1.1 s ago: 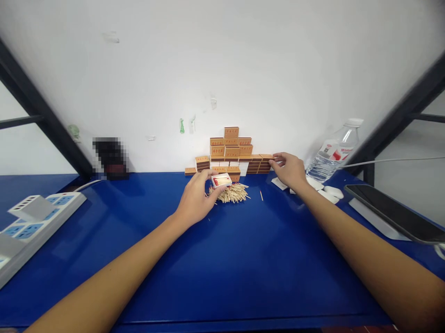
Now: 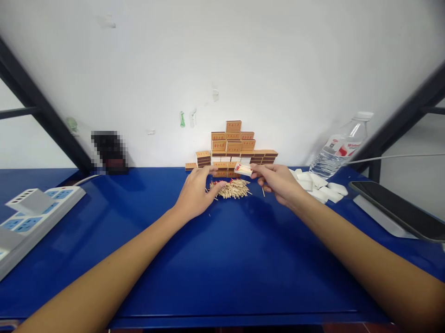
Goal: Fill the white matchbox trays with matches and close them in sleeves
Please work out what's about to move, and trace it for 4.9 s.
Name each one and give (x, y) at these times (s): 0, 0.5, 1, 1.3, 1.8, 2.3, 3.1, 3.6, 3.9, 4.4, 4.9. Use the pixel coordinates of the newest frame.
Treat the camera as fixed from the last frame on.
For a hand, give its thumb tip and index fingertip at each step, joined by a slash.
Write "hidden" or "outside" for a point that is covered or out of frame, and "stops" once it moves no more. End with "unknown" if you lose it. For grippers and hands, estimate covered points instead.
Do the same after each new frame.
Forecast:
white matchbox tray: (243, 170) (232, 174) (240, 166) (271, 154) hidden hidden hidden hidden hidden hidden hidden
orange matchbox sleeve: (203, 154) (203, 154) (203, 154) (203, 154) (203, 154) (203, 154) (189, 185) (223, 178) (229, 178) (228, 181) (226, 181)
white matchbox tray: hidden hidden hidden hidden hidden hidden (179, 185) hidden hidden hidden (212, 186)
left hand: (224, 183)/(219, 171) (221, 180)/(218, 171) (219, 181)/(217, 173) (213, 178)/(212, 172) (198, 170)/(197, 165) (205, 162)/(199, 154) (196, 189)/(192, 183) (225, 188)/(223, 172) (235, 189)/(229, 173) (228, 193)/(225, 174) (223, 190)/(221, 174)
right hand: (248, 164)/(252, 174) (236, 178)/(238, 180) (246, 169)/(246, 169) (279, 152)/(281, 157) (297, 157)/(299, 159) (281, 161)/(281, 165) (264, 166)/(265, 172) (234, 181)/(232, 182) (238, 174)/(237, 179) (234, 182)/(238, 182) (238, 173)/(234, 181)

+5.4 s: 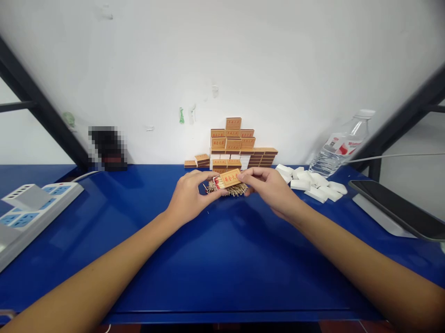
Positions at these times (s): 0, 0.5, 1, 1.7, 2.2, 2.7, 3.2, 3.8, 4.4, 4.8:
orange matchbox sleeve: (230, 178) (245, 166) (262, 145) stops
white matchbox tray: (219, 182) (221, 175) (225, 183) (227, 184) (226, 184) (226, 183) (235, 169) (234, 157) (287, 166) hidden
left hand: (226, 192)/(222, 177) (220, 185)/(216, 173) (222, 192)/(220, 180) (224, 194)/(222, 179) (222, 192)/(221, 179) (222, 191)/(222, 175) (210, 182)/(212, 176) (208, 182)/(211, 179) (206, 180)/(209, 178) (194, 169)/(196, 167)
right hand: (234, 176)/(239, 185) (248, 165)/(252, 169) (266, 144)/(270, 149) (264, 155)/(261, 155) (269, 155)/(266, 153) (228, 174)/(240, 188) (240, 163)/(245, 174) (241, 165)/(240, 165) (296, 162)/(302, 170) (277, 166)/(284, 171)

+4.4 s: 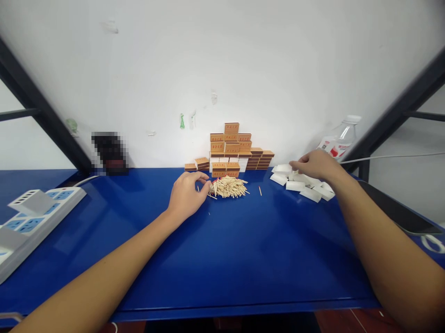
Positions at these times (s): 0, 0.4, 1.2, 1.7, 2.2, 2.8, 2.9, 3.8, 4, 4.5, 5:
orange matchbox sleeve: (202, 161) (202, 161) (202, 161) (209, 163) (225, 175) (223, 172) (218, 177) (231, 175) (231, 176) (265, 147) (269, 148)
left hand: (208, 183)/(210, 181) (196, 172)/(197, 170) (196, 167)/(193, 162) (208, 169)/(202, 161) (223, 183)/(218, 169) (225, 182)/(216, 171) (224, 183)/(218, 171) (222, 189)/(219, 176) stops
right hand: (292, 164)/(297, 172) (274, 168)/(281, 173) (257, 174)/(257, 179) (247, 163)/(245, 166) (242, 167)/(238, 176) (253, 156)/(249, 161) (243, 164)/(235, 172) (236, 170)/(237, 179) (237, 170)/(236, 178) (271, 147)/(271, 152) (274, 146)/(277, 152)

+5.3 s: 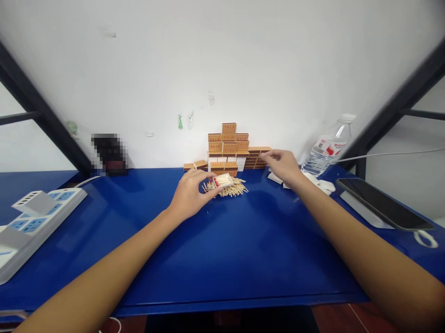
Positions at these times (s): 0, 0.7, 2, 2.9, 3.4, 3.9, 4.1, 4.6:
white matchbox tray: (223, 180) (235, 176) (281, 169) hidden hidden hidden hidden hidden
orange matchbox sleeve: (200, 164) (200, 164) (200, 164) (201, 164) (201, 168) (204, 170) (218, 183) (221, 186)
left hand: (221, 189)/(217, 179) (223, 190)/(223, 178) (210, 181)/(213, 172) (202, 169)/(194, 165) (202, 171)/(194, 165) (205, 176)/(199, 168) (220, 186)/(214, 179) (224, 192)/(221, 181)
right hand: (258, 155)/(260, 161) (237, 170)/(245, 185) (286, 169)/(297, 175) (266, 178)/(274, 179) (259, 174)/(265, 176) (248, 165)/(249, 171) (233, 173)/(228, 179) (238, 168)/(239, 175)

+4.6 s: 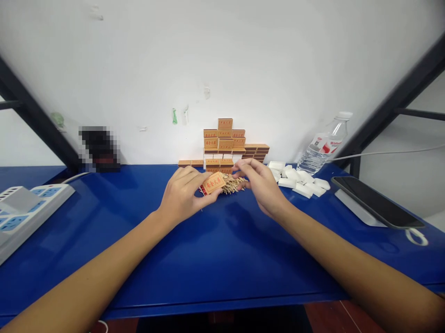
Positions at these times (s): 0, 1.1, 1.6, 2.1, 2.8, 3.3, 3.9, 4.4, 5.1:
orange matchbox sleeve: (214, 182) (256, 141) (250, 142) stops
white matchbox tray: (204, 189) (214, 180) (213, 180) (217, 182) (236, 164) (232, 167) (251, 146) (270, 167) (270, 167)
orange matchbox sleeve: (185, 193) (185, 193) (185, 193) (185, 193) (185, 193) (185, 193) (180, 193) (186, 183) (203, 183)
left hand: (218, 189)/(215, 178) (210, 187)/(207, 177) (211, 188)/(209, 179) (213, 192)/(213, 178) (201, 180)/(198, 174) (194, 184)/(181, 185) (187, 205)/(177, 190) (188, 191)/(184, 185) (207, 188)/(208, 176)
right hand: (233, 164)/(233, 172) (261, 137)/(266, 142) (259, 138)/(261, 147) (226, 172)/(228, 183) (241, 157)/(244, 171) (234, 169)/(239, 174) (258, 146)/(257, 148) (278, 151)/(284, 157) (219, 173)/(217, 179)

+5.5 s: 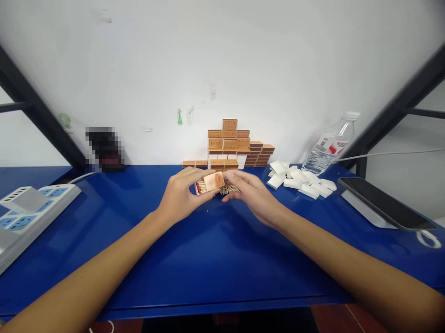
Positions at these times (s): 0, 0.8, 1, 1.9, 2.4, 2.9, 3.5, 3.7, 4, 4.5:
orange matchbox sleeve: (214, 181) (213, 187) (214, 188) (268, 142) stops
white matchbox tray: (201, 187) (200, 190) (201, 190) (209, 179) (218, 185) (240, 168) (249, 171) (247, 174) (239, 177) (238, 174)
left hand: (218, 189)/(218, 173) (221, 199)/(211, 184) (219, 198)/(211, 182) (210, 187)/(204, 174) (216, 194)/(213, 179) (215, 191)/(212, 177) (210, 189)/(209, 182) (210, 189)/(208, 183) (212, 191)/(210, 180) (215, 191)/(213, 177)
right hand: (227, 172)/(221, 180) (216, 188)/(223, 193) (216, 188)/(223, 194) (270, 139)/(275, 147) (232, 166)/(236, 181) (244, 162)/(248, 177) (250, 174)/(256, 179) (246, 177)/(254, 180) (241, 181)/(247, 186) (239, 180)/(245, 182)

